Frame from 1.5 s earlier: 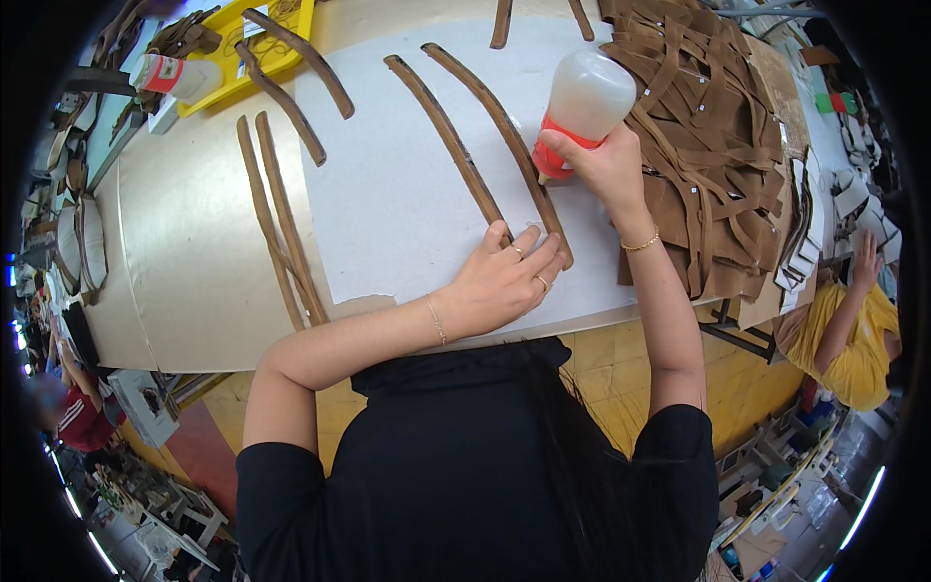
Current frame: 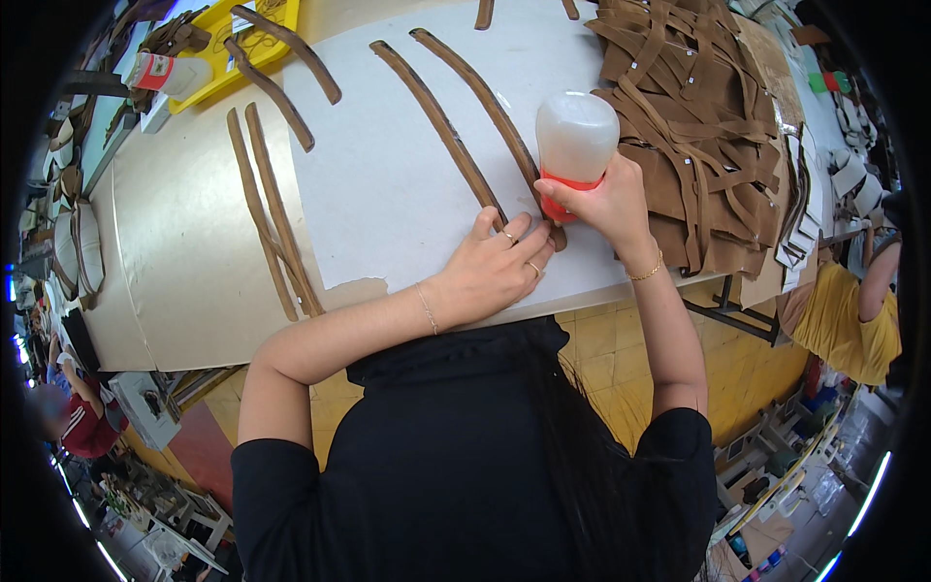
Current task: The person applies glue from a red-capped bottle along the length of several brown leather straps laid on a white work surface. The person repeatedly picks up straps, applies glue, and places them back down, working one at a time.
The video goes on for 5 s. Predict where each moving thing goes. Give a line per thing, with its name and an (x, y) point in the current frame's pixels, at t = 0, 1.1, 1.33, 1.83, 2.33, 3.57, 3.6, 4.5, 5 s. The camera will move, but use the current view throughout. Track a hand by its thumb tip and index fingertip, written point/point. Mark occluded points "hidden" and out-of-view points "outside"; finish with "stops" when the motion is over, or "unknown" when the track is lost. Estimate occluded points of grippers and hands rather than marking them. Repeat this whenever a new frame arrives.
red-capped glue bottle: (575, 153) (628, 194) (632, 206) (679, 214) (717, 141) (678, 127) (679, 127) (678, 127) (672, 120)
brown leather strap: (502, 119) (502, 119) (502, 119) (502, 119) (502, 119) (469, 101) (458, 90) outside outside
left hand: (534, 271)/(548, 243) (529, 259)/(546, 234) (529, 259)/(546, 239) (516, 241)/(537, 224) (399, 53)/(394, 39) (394, 24)/outside (385, 16)/outside outside (387, 65)/(379, 34)
right hand: (537, 186)/(563, 152) (585, 207)/(604, 196) (589, 218)/(607, 207) (705, 224)/(664, 189) (753, 152)/(700, 118) (703, 128)/(663, 107) (704, 128)/(663, 107) (706, 135)/(657, 111) (699, 126)/(662, 102)

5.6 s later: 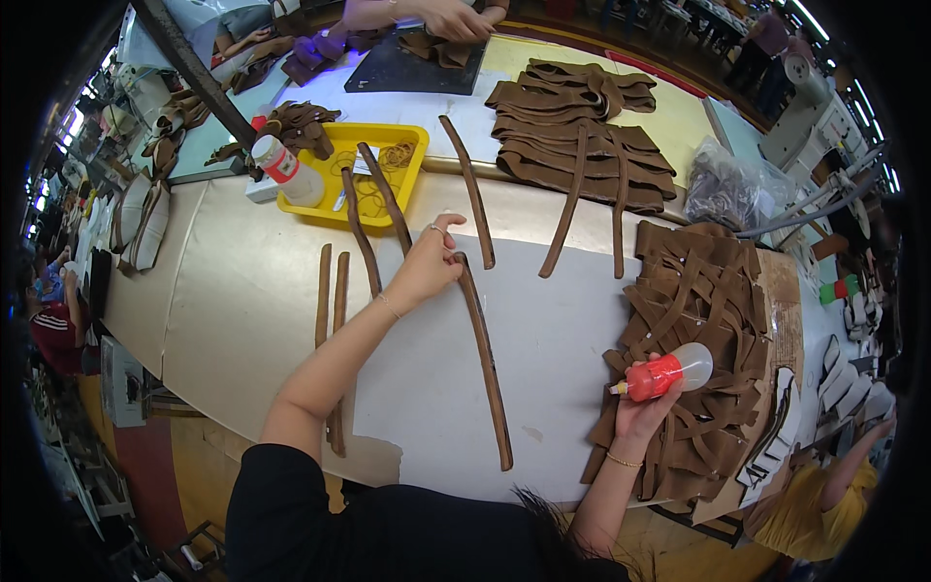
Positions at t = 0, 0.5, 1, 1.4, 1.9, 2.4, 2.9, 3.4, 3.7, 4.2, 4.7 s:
red-capped glue bottle: (666, 374) (668, 375) (669, 378) (667, 375) (668, 366) (668, 365) (671, 364) (678, 364) stops
brown leather strap: (487, 358) (451, 217) (447, 192) stops
left hand: (458, 268)/(462, 223) (432, 135)/(432, 98) (432, 92)/(406, 76) (412, 80)/(389, 60) (535, 360)/(521, 310) (545, 360)/(530, 308) (545, 353)/(525, 301) (414, 369)/(422, 364) (324, 320)/(382, 329) (424, 392)/(417, 361) (457, 444)/(438, 385)
right hand: (685, 383)/(662, 356) (688, 383)/(664, 357) (689, 389)/(657, 362) (686, 386)/(662, 358) (688, 374)/(664, 347) (686, 373)/(662, 346) (687, 372)/(662, 346) (693, 372)/(667, 344) stops

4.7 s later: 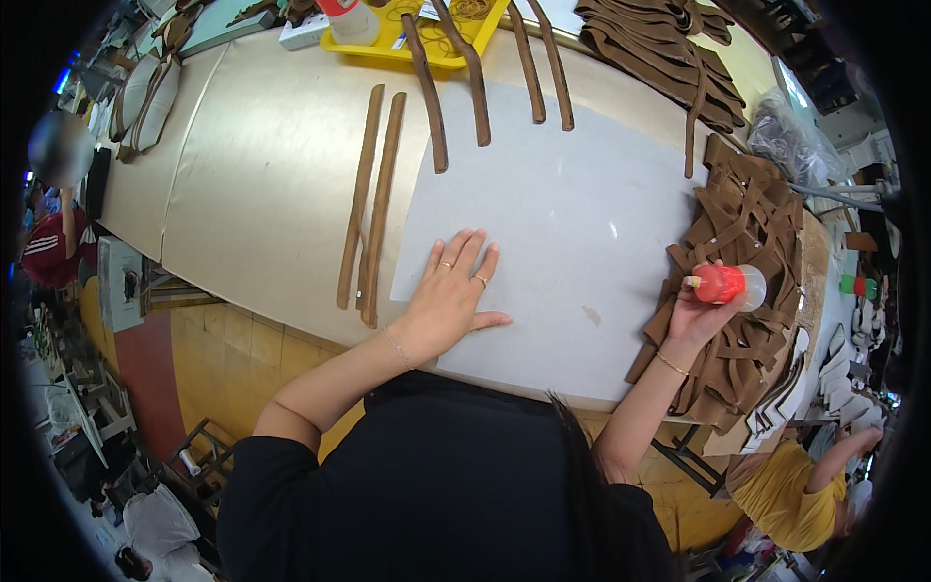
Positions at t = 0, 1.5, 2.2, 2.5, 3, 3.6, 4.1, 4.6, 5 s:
red-capped glue bottle: (727, 285) (732, 280) (732, 281) (729, 281) (735, 277) (726, 285) (718, 288) (726, 248) (701, 133)
brown leather strap: (358, 198) (363, 195) (366, 186) (364, 188) (288, 290) (565, 282) (557, 222) (575, 212) (575, 212)
brown leather strap: hidden hidden hidden hidden hidden (595, 281) (581, 231) (598, 220) (598, 220)
left hand: (505, 321)/(492, 250) (375, 278)/(359, 277) (355, 286)/(344, 285) (354, 285)/(346, 279) (238, 317)/(246, 295) (619, 172)/(615, 168) (612, 123)/(611, 109) (560, 245)/(587, 198) (580, 158)/(595, 139)
right hand: (747, 298)/(721, 263) (752, 292)/(726, 258) (750, 292)/(727, 259) (749, 293)/(723, 258) (756, 294)/(725, 252) (745, 299)/(719, 263) (735, 301)/(711, 267) (737, 263)/(716, 227) (693, 123)/(688, 119)

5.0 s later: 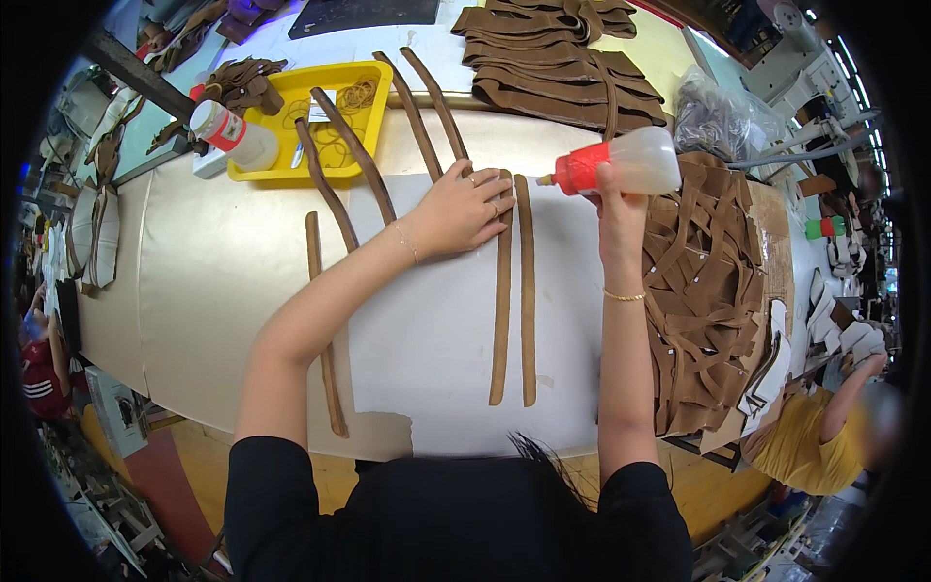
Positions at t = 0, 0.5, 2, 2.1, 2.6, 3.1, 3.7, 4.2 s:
red-capped glue bottle: (615, 166) (536, 117) (539, 136) (539, 142) (558, 144) (548, 162) (560, 158) (549, 181)
left hand: (499, 223)/(511, 197) (495, 220)/(500, 194) (493, 218)/(498, 197) (492, 217)/(497, 197) (488, 260)/(497, 234) (487, 257)/(497, 232) (490, 268)/(502, 242) (490, 271)/(496, 243)
right hand: (603, 161)/(600, 151) (501, 131)/(524, 120) (507, 147)/(530, 141) (507, 151)/(529, 147) (531, 148)/(545, 147) (520, 174)/(537, 167) (535, 161)/(544, 160) (522, 190)/(534, 183)

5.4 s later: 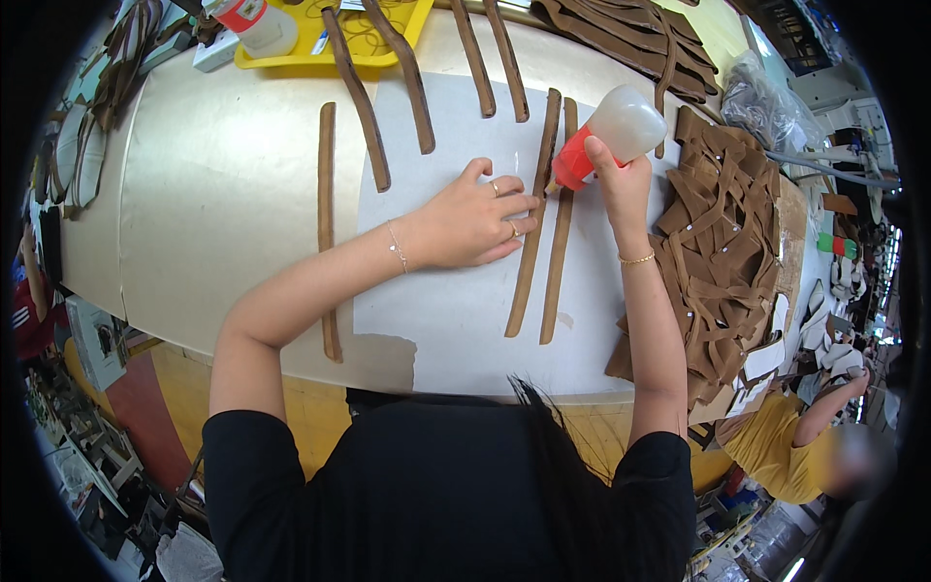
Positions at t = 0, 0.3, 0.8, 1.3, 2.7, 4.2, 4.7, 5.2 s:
red-capped glue bottle: (608, 137) (597, 144) (612, 153) (597, 169) (584, 215) (541, 348) (726, 283) (713, 189)
left hand: (511, 245)/(528, 223) (506, 261)/(519, 240) (508, 247)/(528, 223) (503, 247)/(525, 219) (484, 367)/(495, 344) (451, 346)/(479, 337) (471, 268)/(503, 262) (481, 202)/(509, 195)
right hand: (582, 137)/(587, 136) (571, 148)/(577, 146) (590, 153)/(592, 152) (570, 175)/(576, 168) (553, 225)/(561, 212) (507, 360)/(540, 326) (696, 296)/(703, 247) (731, 194)/(707, 157)

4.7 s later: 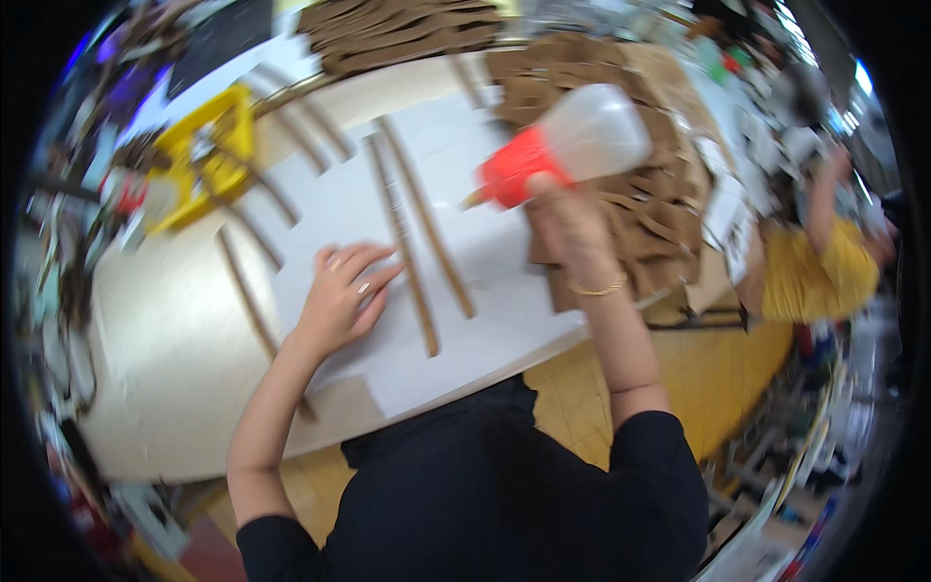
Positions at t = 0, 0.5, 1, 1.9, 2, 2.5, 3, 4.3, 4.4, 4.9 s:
red-capped glue bottle: (561, 147) (511, 90) (486, 69) (381, 65) (381, 66) (404, 55) (402, 71) (412, 68) (411, 72) (415, 90)
left hand: (374, 290)/(392, 270) (350, 236)/(367, 217) (367, 216)/(379, 191) (405, 159)/(395, 143) (404, 160)/(394, 144) (399, 161)/(394, 146) (392, 166)/(395, 152) (407, 205)/(412, 188) stops
right hand: (525, 176)/(527, 138) (515, 79)/(495, 72) (486, 58)/(468, 62) (355, 97)/(377, 77) (355, 98)/(376, 78) (373, 82)/(394, 69) (375, 95)/(394, 82) (383, 83)/(402, 83) (383, 86)/(401, 86) (389, 103)/(405, 102)

